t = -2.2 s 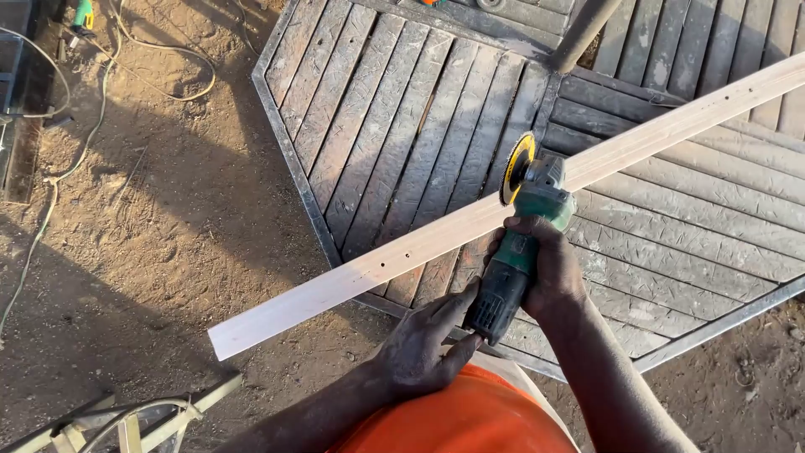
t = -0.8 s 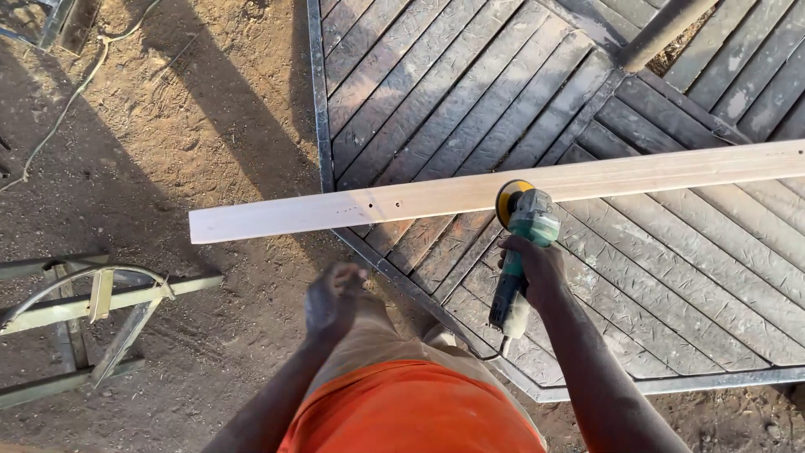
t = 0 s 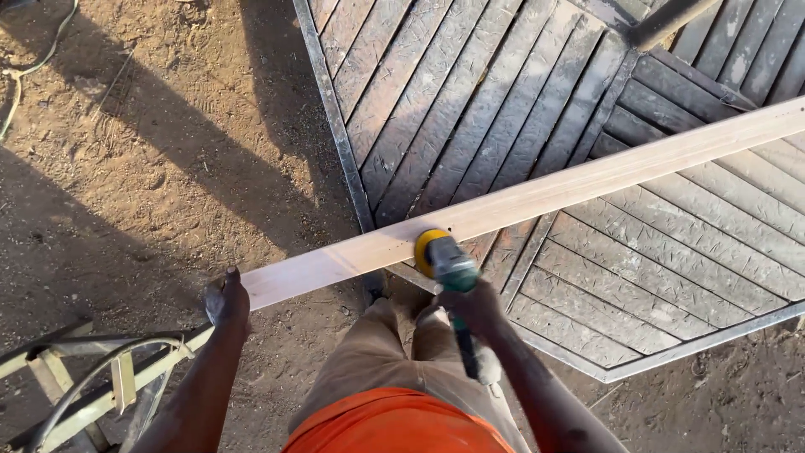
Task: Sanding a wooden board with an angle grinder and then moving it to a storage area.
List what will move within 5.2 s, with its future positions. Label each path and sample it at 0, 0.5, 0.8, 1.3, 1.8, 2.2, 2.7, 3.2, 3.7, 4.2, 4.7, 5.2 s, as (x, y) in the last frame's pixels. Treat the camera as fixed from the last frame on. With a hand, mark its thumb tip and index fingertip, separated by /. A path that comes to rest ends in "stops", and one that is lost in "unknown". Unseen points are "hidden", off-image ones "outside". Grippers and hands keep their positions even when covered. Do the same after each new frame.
green angle grinder with yellow disc: (458, 289) (498, 284) (507, 276) (460, 276) (542, 248) (369, 314) (460, 279) (335, 319) (295, 348) (368, 341) (302, 378) (267, 387)
long pale wooden board: (616, 172) (633, 164) (632, 165) (624, 168) (625, 167) (620, 172) (595, 185) (569, 179) (584, 168) (572, 175) (562, 181) (563, 183)
left hand: (233, 267)/(230, 280) (233, 277)/(237, 288) (232, 280)/(239, 284) (234, 279)/(240, 287) (235, 274)/(236, 288) (213, 276)/(229, 289) (182, 283)/(222, 283) (182, 262)/(241, 293) (186, 267)/(244, 295) (196, 264)/(251, 301) (189, 262)/(219, 292) (195, 268)/(247, 302)
right hand: (440, 296)/(450, 296) (481, 286)/(488, 287) (485, 282)/(493, 273) (440, 289)/(447, 276) (521, 243)/(530, 248) (342, 326)/(366, 316) (435, 270)/(448, 277) (306, 322)/(331, 318) (271, 360)/(291, 334) (344, 341)/(354, 342) (278, 388)/(303, 364) (227, 402)/(275, 378)

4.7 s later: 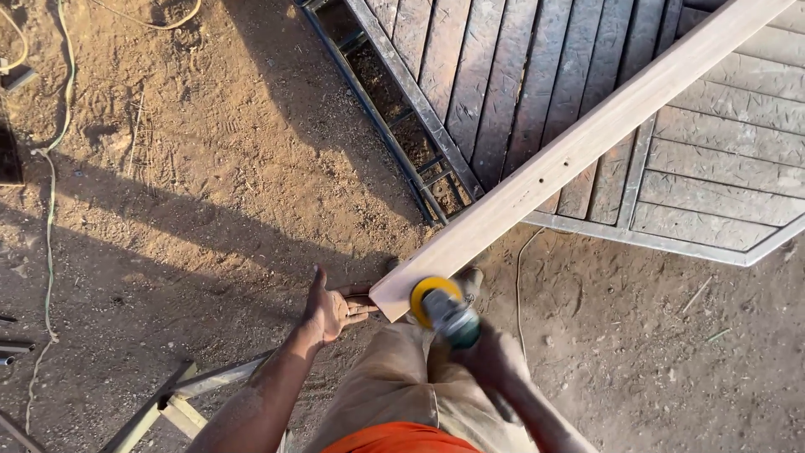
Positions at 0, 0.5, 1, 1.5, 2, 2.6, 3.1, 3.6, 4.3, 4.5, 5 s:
green angle grinder with yellow disc: (468, 340) (445, 355) (503, 288) (505, 286) (527, 317) (730, 251) (773, 166) (682, 166) (727, 110) (610, 188) (630, 197)
long pale wooden board: (686, 63) (686, 65) (696, 61) (700, 56) (716, 49) (724, 43) (592, 136) (551, 168) (564, 163) (569, 159) (581, 152)
left hand: (313, 264)/(337, 289) (316, 270)/(370, 291) (319, 272)/(377, 292) (325, 278)/(375, 295) (387, 256)/(391, 254) (526, 213)/(514, 171) (429, 311)/(406, 275) (390, 331)/(369, 295) (399, 325)/(376, 291) stops
right hand: (451, 355)/(462, 327) (418, 378)/(444, 347) (477, 297)/(496, 293) (482, 298)/(494, 288) (505, 337)/(517, 315) (698, 255)/(708, 261) (741, 169)/(749, 171) (659, 174)/(663, 172) (694, 112)/(707, 109) (593, 202)/(600, 187) (608, 209)/(615, 197)

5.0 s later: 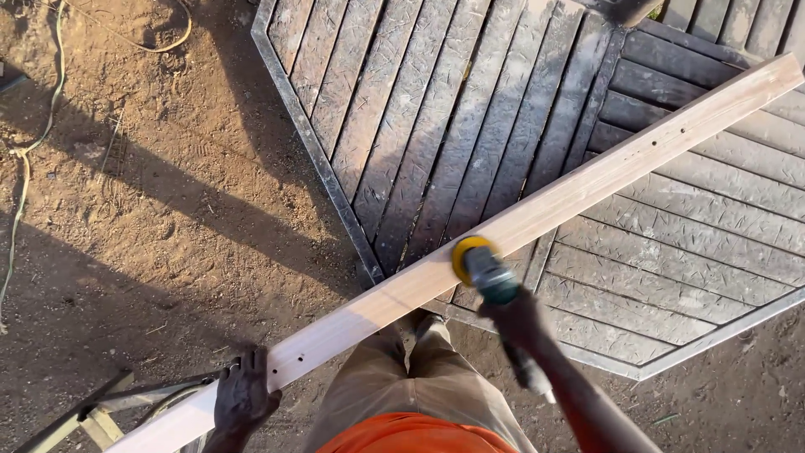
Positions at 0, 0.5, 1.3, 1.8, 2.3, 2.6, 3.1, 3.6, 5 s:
green angle grinder with yellow disc: (503, 306) (434, 368) (455, 353) (513, 292) (463, 308) (619, 239) (676, 299) (781, 369) (717, 336)
long pale wooden board: (491, 239) (489, 242) (478, 245) (486, 242) (491, 238) (470, 252) (462, 261) (481, 300) (490, 306)
left hand: (280, 395)/(262, 354) (280, 396)/(263, 351) (279, 393)/(265, 352) (281, 396)/(266, 352) (290, 386)/(264, 354) (377, 335)/(347, 279) (487, 267)/(487, 220) (489, 313)/(498, 267) (490, 326)/(502, 282)
right hand: (480, 314)/(491, 301) (417, 388)/(427, 349) (439, 375)/(446, 346) (490, 302)/(498, 291) (448, 323)/(463, 299) (592, 239)/(602, 238) (647, 299)/(654, 298) (751, 354)/(751, 357) (695, 340)/(697, 340)

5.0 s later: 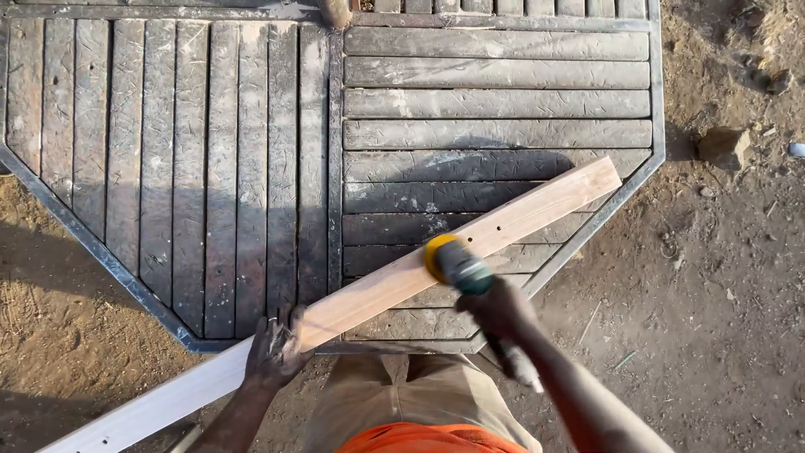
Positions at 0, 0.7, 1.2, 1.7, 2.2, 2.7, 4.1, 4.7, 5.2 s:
green angle grinder with yellow disc: (481, 298) (408, 348) (531, 300) (485, 324) (569, 265) (630, 225) (555, 291) (610, 291) (631, 241)
long pale wooden board: (302, 331) (299, 334) (294, 336) (297, 329) (296, 332) (297, 333) (294, 331) (298, 320) (291, 305)
left hand: (316, 349)/(301, 305) (312, 355)/(300, 306) (310, 354)/(299, 307) (309, 354)/(298, 308) (305, 358)/(292, 316) (309, 349)/(293, 311) (306, 352)/(292, 308) (306, 327)/(305, 294) (321, 306)/(315, 259)
right hand: (457, 310)/(468, 307) (394, 371)/(406, 341) (508, 303)/(519, 306) (461, 329)/(483, 325) (547, 273)/(559, 266) (604, 224)/(612, 223) (533, 300)/(539, 295) (585, 288)/(593, 294) (603, 232)/(611, 232)

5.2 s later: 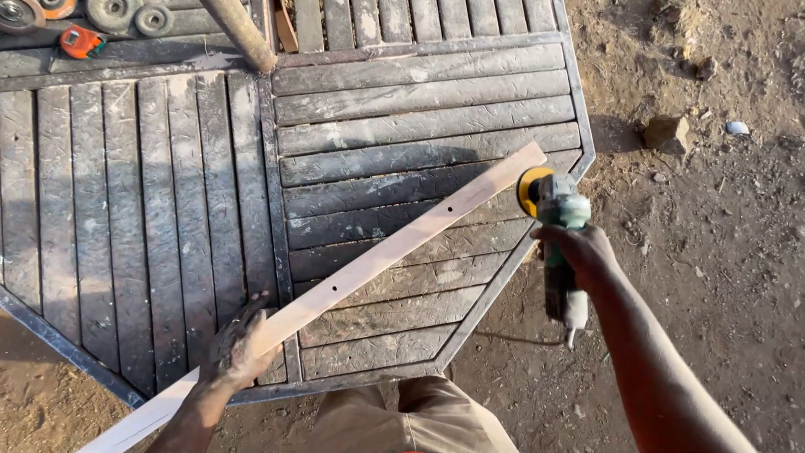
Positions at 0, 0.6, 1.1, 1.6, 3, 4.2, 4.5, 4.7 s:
green angle grinder with yellow disc: (562, 243) (387, 328) (569, 200) (455, 294) (408, 318) (461, 280) (360, 351) (274, 401)
long pale wooden board: (245, 350) (245, 347) (247, 344) (250, 347) (250, 345) (262, 342) (267, 340) (254, 347)
left hand: (278, 346)/(266, 299) (275, 348)/(265, 296) (278, 345)/(265, 293) (277, 348)/(265, 295) (273, 348)/(263, 297) (152, 443)/(124, 412) (137, 447)/(121, 424) (134, 443)/(117, 412)
right hand: (534, 237)/(545, 236) (366, 354)/(381, 328) (538, 196)/(556, 191) (431, 308)/(450, 289) (390, 338)/(407, 307) (435, 275)/(448, 272) (338, 368)/(361, 345) (265, 428)/(280, 395)

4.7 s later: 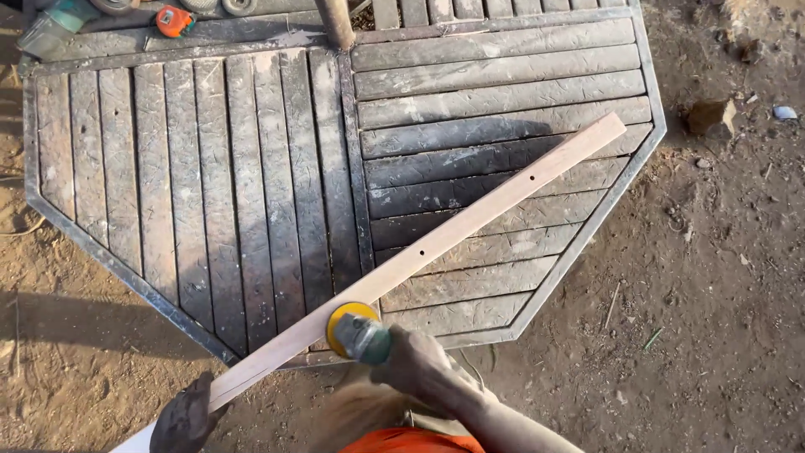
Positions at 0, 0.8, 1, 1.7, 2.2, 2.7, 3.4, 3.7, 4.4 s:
green angle grinder with yellow disc: (384, 352) (429, 326) (522, 280) (484, 322) (511, 303) (509, 308) (364, 384) (407, 376) (446, 350)
long pale wooden board: (330, 317) (385, 295) (415, 283) (412, 281) (417, 277) (417, 282) (370, 312) (383, 293) (384, 295)
left hand: (232, 400)/(211, 372) (297, 373)/(279, 344) (325, 360)/(305, 344) (326, 368)/(298, 329) (264, 393)/(244, 355) (274, 388)/(248, 352) outside/(145, 413) outside/(122, 430) outside/(136, 446)
right hand: (380, 375)/(385, 349) (415, 342)/(428, 316) (497, 286)/(510, 284) (463, 340)/(479, 319) (488, 312)/(501, 302) (485, 317)/(498, 312) (339, 396)/(365, 381) (381, 375)/(392, 367) (420, 350)/(430, 345)

